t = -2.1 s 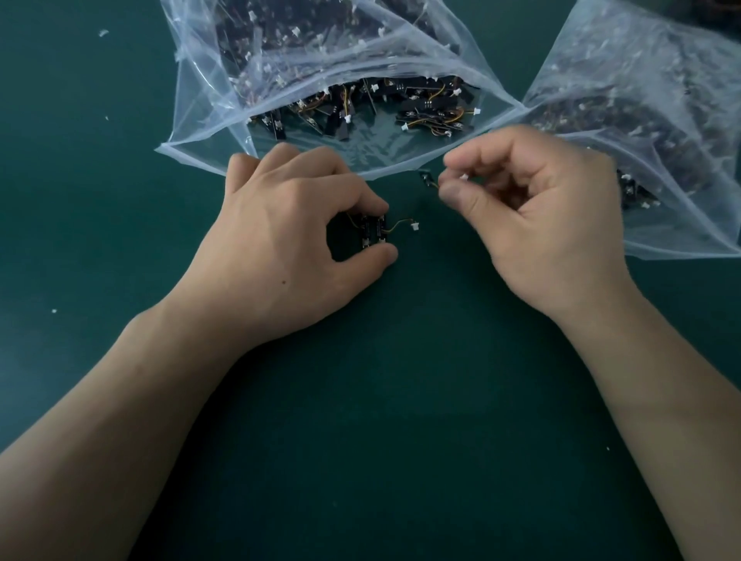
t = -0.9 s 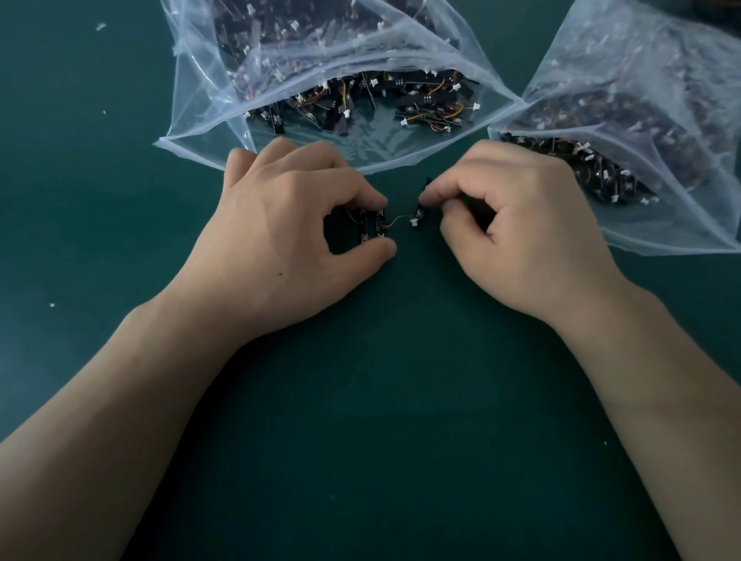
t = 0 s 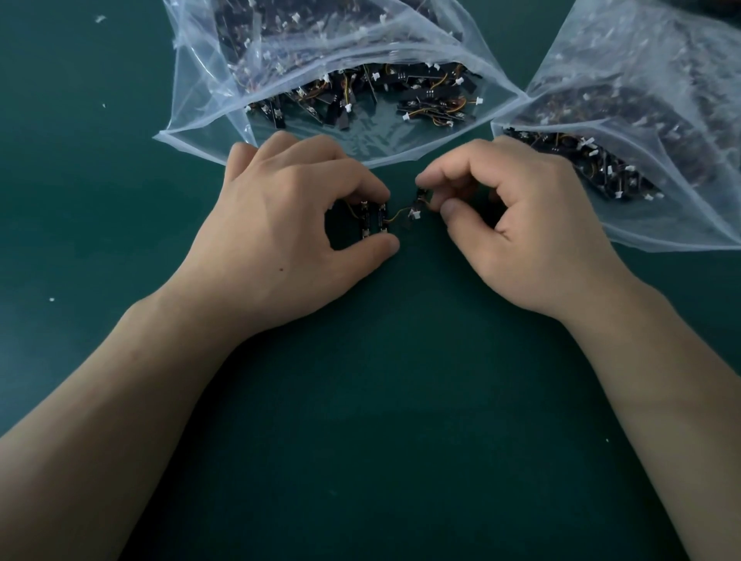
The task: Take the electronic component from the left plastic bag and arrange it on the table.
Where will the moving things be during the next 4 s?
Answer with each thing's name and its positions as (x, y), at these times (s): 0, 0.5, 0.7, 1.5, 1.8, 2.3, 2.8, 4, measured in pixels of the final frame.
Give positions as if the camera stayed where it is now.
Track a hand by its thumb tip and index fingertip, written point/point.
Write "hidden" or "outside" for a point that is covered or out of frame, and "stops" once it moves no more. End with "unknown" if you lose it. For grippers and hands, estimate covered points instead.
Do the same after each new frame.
black circuit strip with orange wire: (419, 205) (415, 205) (412, 200) (409, 214) (406, 215) (403, 214) (411, 223) (411, 223)
left hand: (398, 236)/(385, 197) (396, 234)/(387, 197) (396, 233)/(386, 197) (400, 230)/(387, 197) (409, 234)/(386, 194) (413, 230)/(383, 195) (336, 147)/(312, 128) (363, 127)/(372, 122)
right hand: (455, 204)/(422, 184) (457, 200)/(426, 181) (452, 202)/(424, 206) (424, 213)/(415, 191) (419, 214)/(414, 199) (413, 230)/(411, 183) (429, 208)/(426, 169) (429, 199)/(426, 168)

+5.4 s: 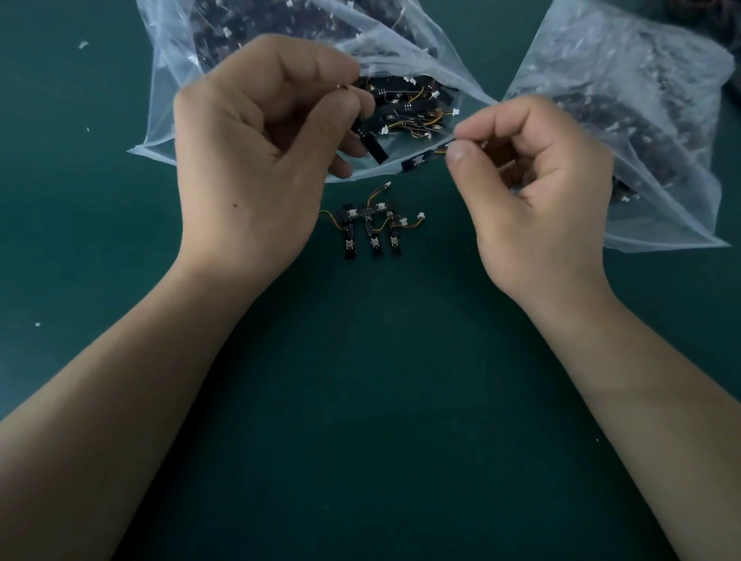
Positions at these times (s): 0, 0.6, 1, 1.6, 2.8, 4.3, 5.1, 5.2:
black circuit strip with orange wire: (424, 158) hidden hidden hidden hidden (439, 206) stops
black circuit strip with orange wire: (370, 143) (312, 197) (317, 208) hidden (319, 190) hidden (371, 215) (351, 238)
left hand: (337, 101)/(346, 78) (295, 127)/(328, 118) (307, 140)/(339, 134) (307, 142)/(339, 137) (313, 139)/(330, 117) unknown
right hand: (461, 148)/(461, 146) (411, 205)/(389, 212) (408, 215)/(382, 218) (395, 213)/(382, 219) (407, 186)/(387, 195) (394, 206)/(391, 156) (389, 215)/(388, 217) (366, 235)/(366, 237)

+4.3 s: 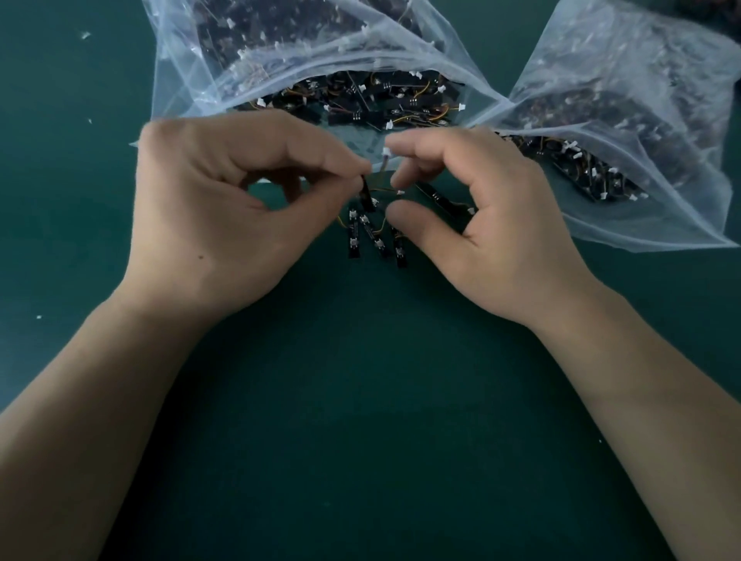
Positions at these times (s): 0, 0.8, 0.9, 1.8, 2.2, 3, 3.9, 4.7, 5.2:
black circuit strip with orange wire: hidden (375, 213) (353, 237) (346, 250) (334, 265) (330, 256) (320, 241) (323, 248) (323, 248)
right hand: (397, 203)/(396, 152) (392, 212)/(392, 213) (369, 231)/(369, 234) (365, 257)/(357, 264) (360, 255)/(358, 270) (416, 199)/(404, 195) (411, 207)/(402, 189) (393, 260)/(399, 218) (394, 255)/(398, 230)

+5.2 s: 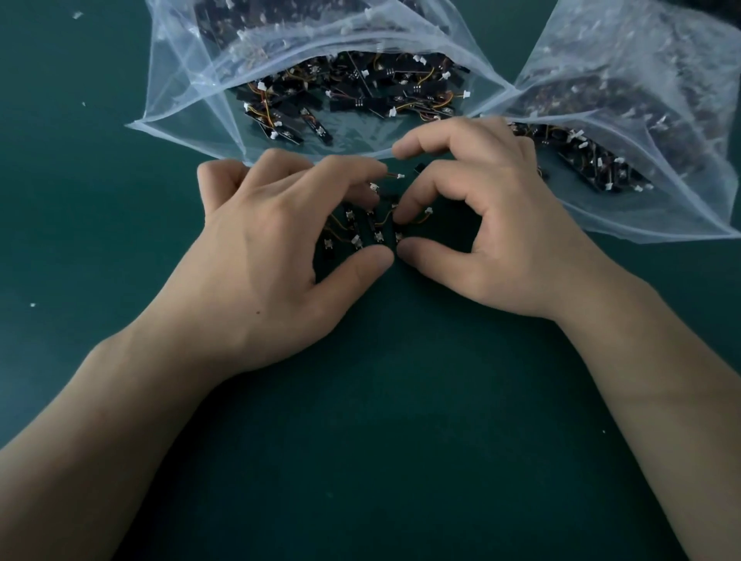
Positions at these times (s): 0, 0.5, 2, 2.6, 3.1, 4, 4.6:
black circuit strip with orange wire: (375, 187) (375, 187) (375, 187) (375, 187) (356, 180) (284, 268) (280, 248)
left hand: (381, 248)/(376, 171) (375, 247)/(377, 175) (339, 125)/(365, 174) (310, 85)/(380, 146) (270, 57)/(353, 148) (262, 117)/(297, 142) (294, 265)/(268, 240)
right hand: (398, 244)/(402, 219) (438, 176)/(423, 157) (472, 168)/(439, 172) (469, 162)/(445, 163) (405, 181)/(387, 206) (324, 302)/(328, 299) (415, 213)/(414, 176)

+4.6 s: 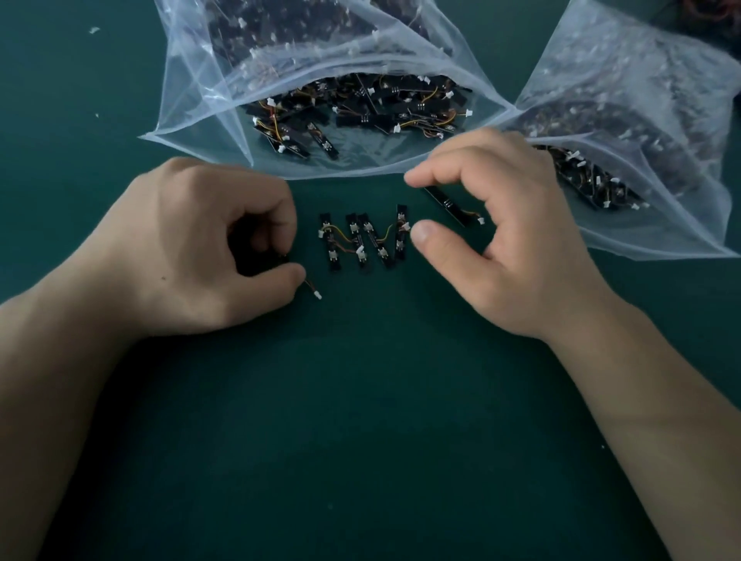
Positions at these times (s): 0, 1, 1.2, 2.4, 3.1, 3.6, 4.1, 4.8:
black circuit strip with orange wire: (401, 231) (401, 231) (401, 231) (399, 233) (397, 214) stops
black circuit strip with orange wire: (375, 239) (375, 235) (375, 236) (374, 220) stops
black circuit strip with orange wire: (286, 259) (294, 244) (302, 245) stops
black circuit strip with orange wire: (447, 205) (447, 205) (447, 205) (447, 205) (447, 205) (441, 200) (447, 165) (361, 226)
left hand: (299, 276)/(273, 251) (290, 252)/(314, 208) (296, 254)/(322, 209) (301, 251)/(322, 203) (298, 244)/(319, 201) (279, 193)/(296, 193) (277, 188)/(295, 190) (334, 207)/(334, 207)
right hand: (418, 227)/(417, 191) (385, 258)/(373, 200) (382, 257)/(373, 202) (398, 257)/(390, 180) (487, 184)/(460, 158) (469, 185)/(469, 186) (472, 170)/(469, 175) (384, 226)/(380, 212)

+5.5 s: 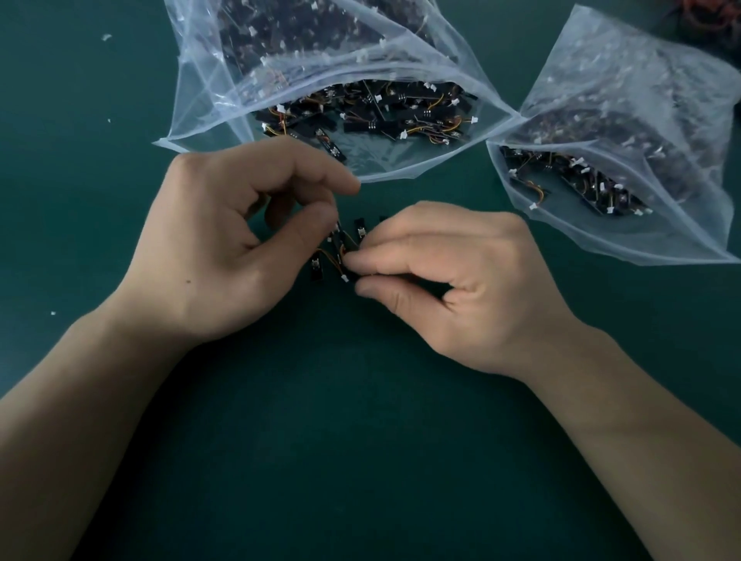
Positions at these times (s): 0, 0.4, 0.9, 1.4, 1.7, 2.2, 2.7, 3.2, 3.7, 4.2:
black circuit strip with orange wire: (345, 241) (331, 292) (326, 313) (330, 318) stops
black circuit strip with orange wire: hidden hidden hidden hidden hidden hidden hidden (309, 148) (313, 146) (326, 146)
left hand: (318, 208)/(341, 189) (279, 164)/(311, 164) (289, 176)/(316, 178) (290, 177)/(317, 176) (289, 179)/(316, 176) (288, 176)/(315, 175) (321, 180)/(311, 154) (270, 164)/(302, 148) (274, 164)/(291, 137) (276, 153)/(288, 145)
right hand: (367, 268)/(360, 253) (363, 289)/(371, 297) (342, 327)/(358, 311) (328, 345)/(347, 306) (323, 345)/(339, 306) (320, 357)/(339, 308) (324, 339)/(347, 312) (331, 307)/(352, 312) (336, 297)/(356, 316) (341, 292)/(358, 314)

